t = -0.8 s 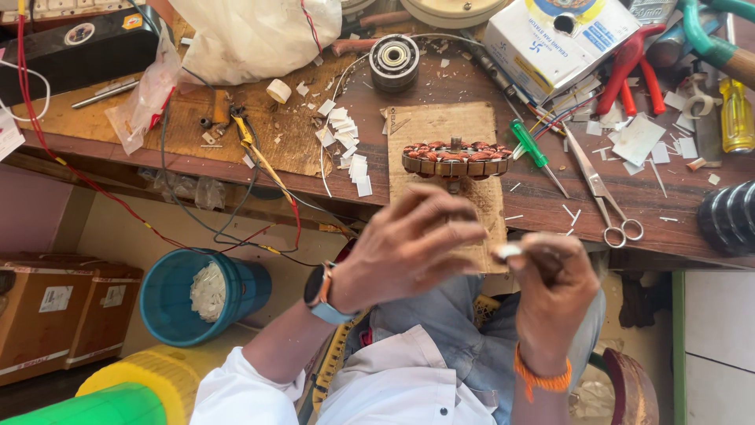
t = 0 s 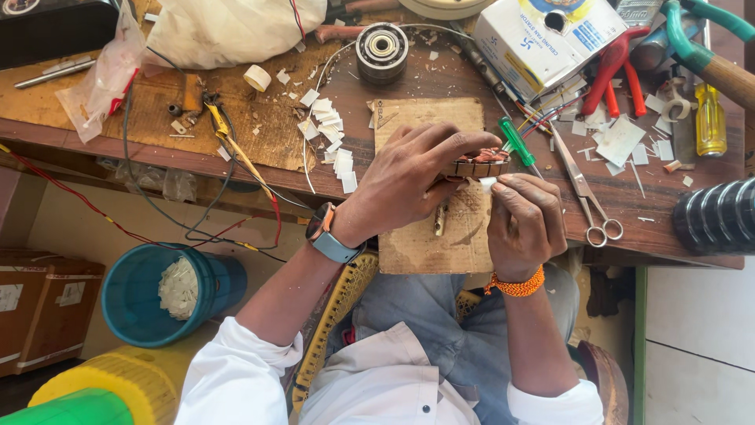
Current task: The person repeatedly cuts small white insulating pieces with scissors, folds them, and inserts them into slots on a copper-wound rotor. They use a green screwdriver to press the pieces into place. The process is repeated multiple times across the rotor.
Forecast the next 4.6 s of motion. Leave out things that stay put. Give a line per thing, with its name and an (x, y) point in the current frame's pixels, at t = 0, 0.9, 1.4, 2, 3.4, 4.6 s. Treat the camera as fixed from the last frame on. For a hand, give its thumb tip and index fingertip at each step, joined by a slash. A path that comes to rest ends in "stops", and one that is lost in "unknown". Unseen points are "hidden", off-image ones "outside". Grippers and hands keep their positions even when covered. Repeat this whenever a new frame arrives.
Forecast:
small white folded insulating piece: (488, 183) (489, 183) (481, 180) (484, 186) hidden (473, 179)
left hand: (459, 190)/(494, 138) (462, 180)/(501, 155) (473, 188)/(503, 154) (473, 186)/(503, 144) (443, 175)/(484, 136) (463, 187)/(460, 146)
right hand: (496, 179)/(501, 184) (496, 186)/(504, 179) (491, 183)/(493, 179) (491, 191)/(496, 186) (477, 181)/(471, 174) (470, 179)/(489, 140)

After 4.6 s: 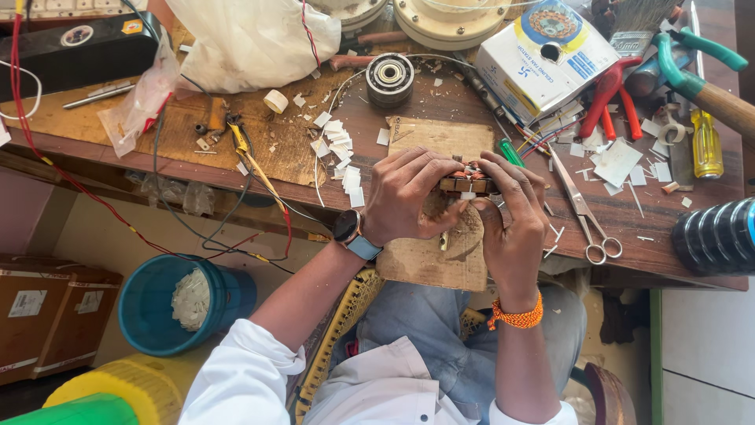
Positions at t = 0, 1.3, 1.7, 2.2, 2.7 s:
left hand: (461, 203)/(457, 164) (463, 199)/(453, 167) (460, 197)/(450, 167) (460, 198)/(473, 174) (459, 210)/(472, 171)
right hand: (466, 194)/(483, 159) (465, 192)/(475, 164) (460, 196)/(472, 163) (491, 202)/(485, 154) (518, 174)/(533, 145)

